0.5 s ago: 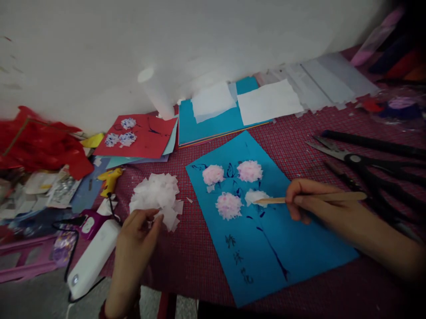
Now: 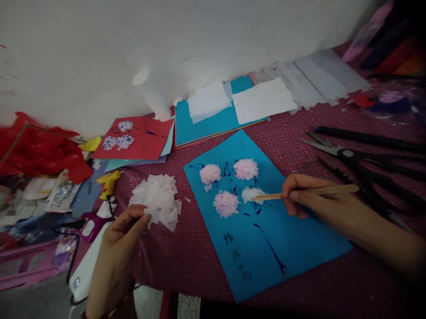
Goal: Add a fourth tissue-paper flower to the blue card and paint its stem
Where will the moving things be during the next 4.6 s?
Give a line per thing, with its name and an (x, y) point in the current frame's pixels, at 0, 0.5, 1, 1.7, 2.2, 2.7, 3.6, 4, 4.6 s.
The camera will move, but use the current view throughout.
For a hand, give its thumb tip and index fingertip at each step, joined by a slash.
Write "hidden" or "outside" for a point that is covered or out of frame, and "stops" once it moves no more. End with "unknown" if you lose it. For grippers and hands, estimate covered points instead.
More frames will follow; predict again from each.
flat wooden stick: (303, 193) (300, 190) (299, 189) (294, 208) (289, 248) (322, 196) (306, 199) (289, 222) (304, 230)
small white tissue square: (147, 215) (235, 220) (256, 198) (257, 199) hidden hidden hidden hidden hidden
small white tissue square: hidden hidden hidden hidden hidden hidden (171, 219) (267, 232) (273, 233)
left hand: (153, 213)/(150, 215) (237, 230)/(232, 230) (250, 201)/(251, 201) (255, 194)/(250, 197) (249, 183)/(250, 186) (150, 187)/(150, 183) (170, 217)/(169, 222) (236, 240)/(256, 235) (267, 233)/(263, 246)
right hand: (286, 193)/(288, 202) (288, 191)/(287, 193) (289, 190)/(287, 192) (295, 210)/(290, 217) (275, 240)/(277, 239) (298, 184)/(297, 202) (286, 196)/(286, 207) (288, 237)/(271, 223) (282, 239)/(283, 234)

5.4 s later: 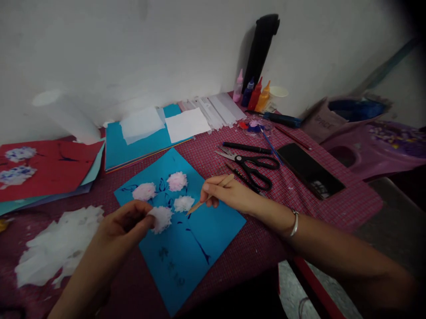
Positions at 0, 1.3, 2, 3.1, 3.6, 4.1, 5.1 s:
flat wooden stick: (211, 194) (213, 189) (203, 176) (208, 185) (209, 183) (209, 185) (205, 207)
small white tissue square: (158, 217) (122, 211) (113, 214) (185, 210) (175, 214) (186, 212) (183, 210)
left hand: (158, 215)/(152, 217) (128, 207)/(127, 208) (122, 207)/(119, 209) (187, 215)/(188, 215) (172, 214)/(171, 214) (183, 212)/(188, 209) (172, 196)/(172, 196)
right hand: (200, 187)/(203, 201) (205, 181)/(207, 193) (209, 171)/(207, 175) (196, 185)/(201, 189) (195, 186)/(200, 190) (195, 187)/(201, 190) (197, 209)/(198, 214)

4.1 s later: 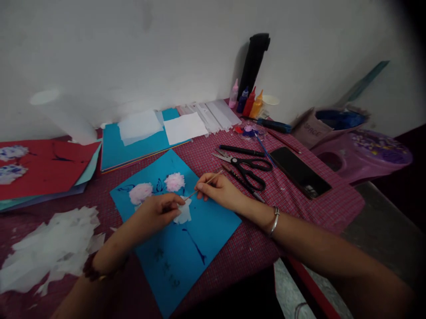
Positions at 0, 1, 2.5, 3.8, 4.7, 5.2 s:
flat wooden stick: (206, 184) (202, 205) (206, 188) (204, 189) stops
left hand: (181, 211)/(185, 208) (169, 195)/(169, 196) (177, 205)/(175, 210) (175, 202)/(172, 206) (169, 211)/(174, 211) (179, 205)/(178, 211)
right hand: (193, 186)/(198, 190) (195, 207)/(195, 212) (200, 186)/(200, 192) (197, 186)/(198, 193) (196, 184)/(198, 191) (196, 182)/(197, 189)

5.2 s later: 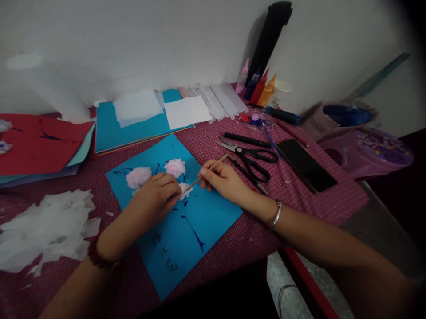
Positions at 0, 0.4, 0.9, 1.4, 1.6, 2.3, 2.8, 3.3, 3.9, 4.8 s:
flat wooden stick: (204, 175) (207, 179) (207, 174) (212, 166) (212, 167) (210, 174) (208, 175) stops
small white tissue square: hidden hidden hidden (75, 252) (77, 252) (96, 209) (162, 185) (174, 188) (177, 201) (185, 194)
left hand: (179, 193)/(178, 199) (179, 189)/(179, 194) (123, 188)/(127, 180) (34, 273)/(43, 265) (55, 265)/(75, 249) (97, 210)/(81, 219) (163, 187)/(164, 182) (171, 189)/(173, 187) (170, 199)/(174, 199) (181, 190)/(182, 189)
right hand: (199, 170)/(200, 177) (196, 179)/(200, 187) (201, 172)/(203, 179) (204, 161)/(206, 169) (206, 160)/(207, 168) (202, 168)/(205, 174) (201, 172)/(204, 176) (200, 173)/(202, 178) (201, 168)/(202, 174) (201, 169)/(202, 175)

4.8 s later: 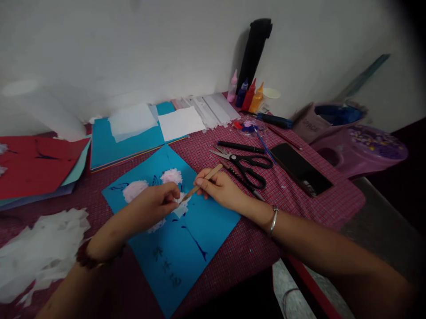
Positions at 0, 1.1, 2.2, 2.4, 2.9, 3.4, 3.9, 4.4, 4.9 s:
flat wooden stick: (200, 184) (202, 198) (206, 180) (204, 182) (207, 179) (208, 174) (205, 177) (198, 186) (200, 193)
small white tissue square: hidden hidden hidden hidden hidden hidden (24, 303) (87, 263) (182, 216)
left hand: (177, 203)/(178, 202) (174, 187)/(174, 194) (178, 197)/(175, 202) (177, 198)/(176, 202) (4, 257)/(13, 245) (35, 307)/(58, 281) (34, 292)/(49, 282) (81, 266)/(79, 265) (186, 216)/(181, 213)
right hand: (195, 180)/(197, 187) (193, 201)/(190, 208) (203, 170)/(202, 178) (201, 172)/(201, 181) (199, 175)/(199, 181) (206, 165)/(206, 174) (205, 169)/(198, 175) (192, 196)/(194, 192) (191, 212)/(199, 202)

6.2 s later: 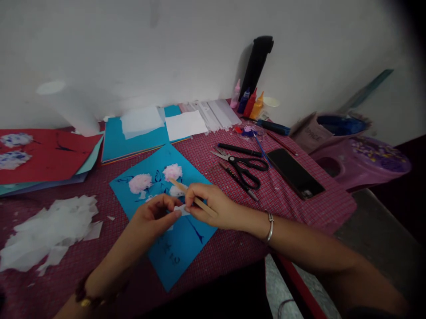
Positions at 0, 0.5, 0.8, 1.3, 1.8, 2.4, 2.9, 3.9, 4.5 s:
flat wooden stick: (193, 197) (204, 175) (208, 173) (202, 174) (202, 175) (204, 175) (204, 176) (204, 179) (199, 183)
small white tissue square: (182, 210) (149, 182) (157, 188) (166, 188) (183, 199) (183, 198) (179, 189) hidden hidden
small white tissue square: hidden (167, 225) (167, 225) (167, 225) (167, 225) (167, 225) (167, 224) (168, 223) (162, 197)
left hand: (184, 210)/(175, 213) (147, 182)/(144, 180) (164, 191)/(161, 193) (167, 190)/(167, 192) (180, 197)/(182, 199) (179, 195)/(181, 183) (180, 232)/(187, 234) (162, 224)/(165, 224) (156, 193)/(157, 196)
right hand: (189, 211)/(190, 211) (203, 169)/(195, 177) (204, 165)/(201, 176) (198, 168)/(196, 175) (198, 169)/(196, 176) (201, 166)/(199, 175) (194, 191)/(190, 196) (204, 166)/(202, 176) (194, 182)/(193, 192)

